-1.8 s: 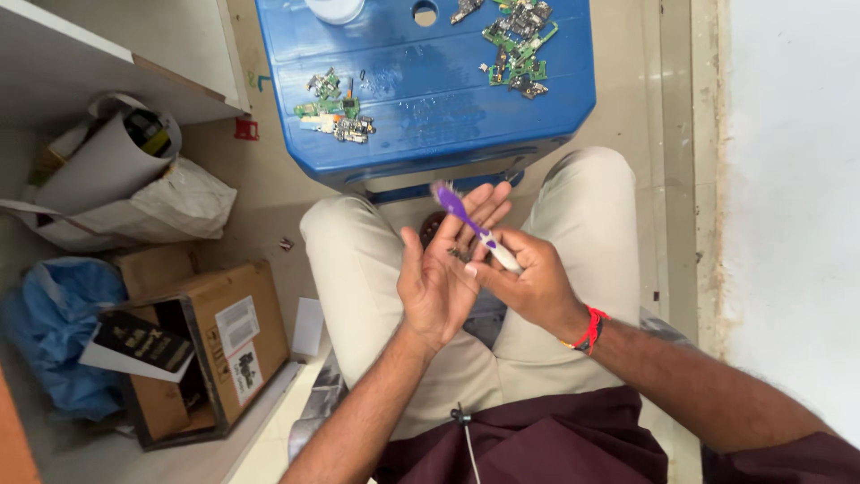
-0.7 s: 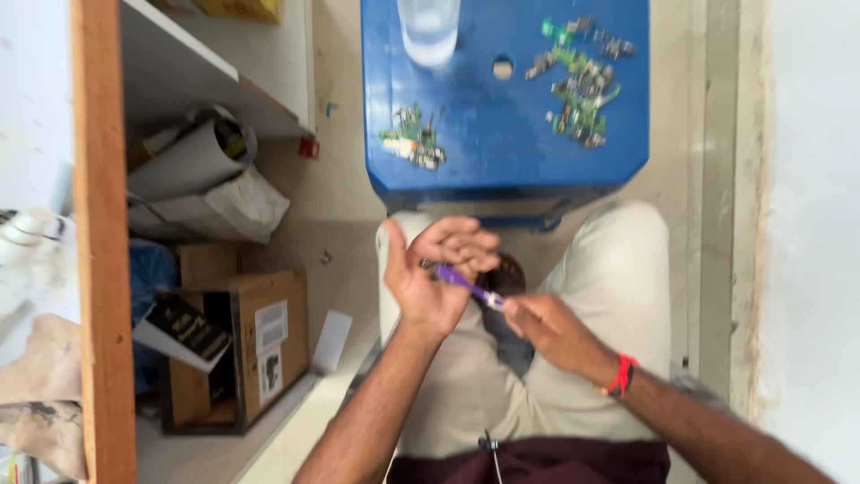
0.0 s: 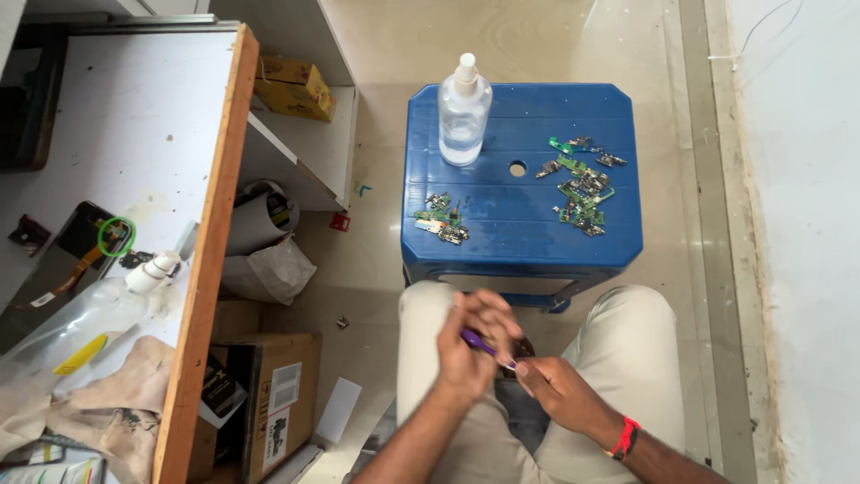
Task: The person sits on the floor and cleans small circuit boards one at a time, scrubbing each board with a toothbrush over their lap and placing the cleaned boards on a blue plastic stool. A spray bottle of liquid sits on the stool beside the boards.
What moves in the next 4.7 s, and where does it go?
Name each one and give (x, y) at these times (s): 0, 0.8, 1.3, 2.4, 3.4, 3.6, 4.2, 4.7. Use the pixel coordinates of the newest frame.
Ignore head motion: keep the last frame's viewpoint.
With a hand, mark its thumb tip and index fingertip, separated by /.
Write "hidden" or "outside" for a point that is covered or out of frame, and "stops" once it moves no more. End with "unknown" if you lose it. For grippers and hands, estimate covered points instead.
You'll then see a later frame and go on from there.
purple and white toothbrush: (509, 362) (509, 367) (508, 359) (521, 359) (531, 349) (523, 361) (520, 358) (521, 351)
small dark circuit board: hidden hidden hidden (458, 326) (468, 338) (470, 339) (479, 345) (480, 349)
left hand: (449, 292)/(496, 308) (422, 294)/(498, 296) (425, 288)/(484, 308) (403, 290)/(491, 290) (415, 308)/(518, 313) (429, 309)/(530, 323) (434, 322)/(540, 336) (432, 326)/(537, 333)
right hand: (521, 364)/(540, 393) (522, 372)/(539, 399) (520, 364)/(541, 389) (534, 363)/(559, 391) (528, 347)/(544, 362) (526, 352)/(539, 365) (524, 355)/(508, 344) (531, 351)/(539, 359)

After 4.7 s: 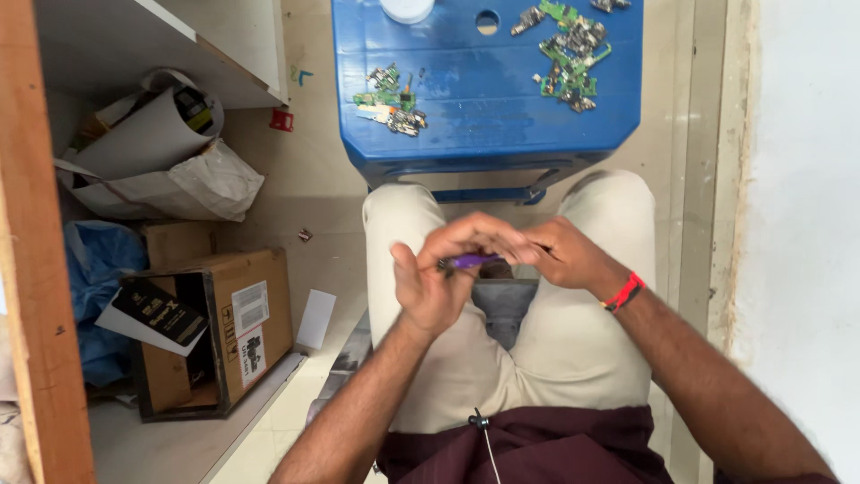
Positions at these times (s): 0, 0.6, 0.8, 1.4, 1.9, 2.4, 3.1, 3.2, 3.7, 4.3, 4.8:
purple and white toothbrush: (494, 257) (490, 253) (489, 254) (490, 269) (476, 250) (463, 256) (488, 255) (479, 255) (484, 239) (486, 235) (490, 232)
small dark circuit board: (445, 266) (435, 255) (435, 248) (445, 252) (412, 239) (410, 230) (409, 217) (408, 213) (454, 200) (423, 193) (423, 196)
left hand: (382, 247)/(514, 240) (372, 222)/(503, 222) (368, 204)/(489, 219) (382, 208)/(495, 231) (354, 201)/(430, 206) (448, 209)/(471, 251) (400, 163)/(415, 196) (409, 163)/(416, 189) (424, 197)/(465, 155) (380, 173)/(443, 154) (391, 183)/(447, 177)
right hand: (506, 256)/(515, 262) (500, 249)/(504, 263) (493, 251)/(512, 266) (498, 263)/(521, 276) (486, 254)/(507, 273) (483, 266)/(495, 293) (512, 259)/(533, 270) (504, 261)/(525, 271) (504, 248)/(509, 262) (493, 243)/(509, 257) (496, 238)/(515, 256)

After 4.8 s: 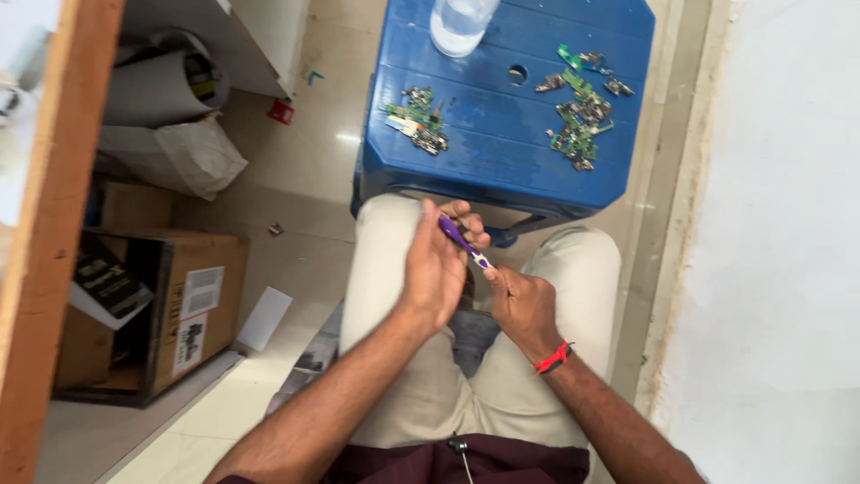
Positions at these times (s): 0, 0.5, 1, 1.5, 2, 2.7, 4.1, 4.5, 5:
purple and white toothbrush: (480, 259) (482, 258) (470, 259) (492, 243) (477, 255) (479, 252) (495, 255) (490, 268) (472, 292)
small dark circuit board: (433, 210) (432, 213) (431, 215) (388, 192) (322, 157) (403, 140) stops
left hand: (405, 191)/(457, 198) (409, 202)/(456, 203) (390, 196)/(445, 195) (382, 174)/(386, 156) (359, 126)/(350, 121) (380, 145)/(379, 118) (455, 216)/(473, 206) (476, 235)/(481, 224) (442, 203)/(455, 181)
right hand: (486, 266)/(497, 286) (488, 266)/(500, 290) (479, 270)/(492, 291) (503, 251)/(510, 285) (488, 259)/(501, 294) (487, 255)/(501, 292) (484, 263)/(479, 259) (472, 274)/(458, 273) (481, 301)/(478, 300)

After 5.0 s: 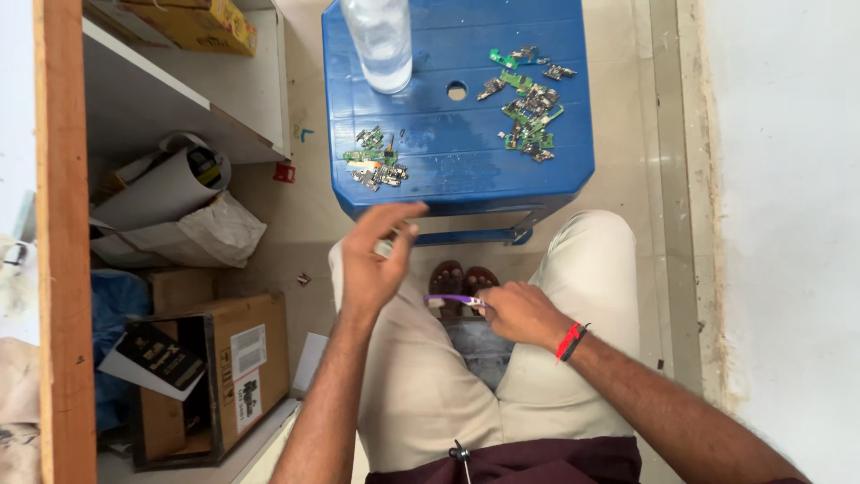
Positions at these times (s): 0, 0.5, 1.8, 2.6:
purple and white toothbrush: (472, 301) (478, 325) (477, 345) (494, 302)
small circuit board with metal parts: (540, 155) (540, 155) (542, 161) (490, 227)
left hand: (411, 229)/(416, 206) (444, 74)/outside (555, 157)/(565, 150) (486, 230)/(496, 216)
right hand: (482, 308)/(480, 308) (495, 326)/(486, 329) (494, 345)/(486, 343) (504, 301)/(492, 300)

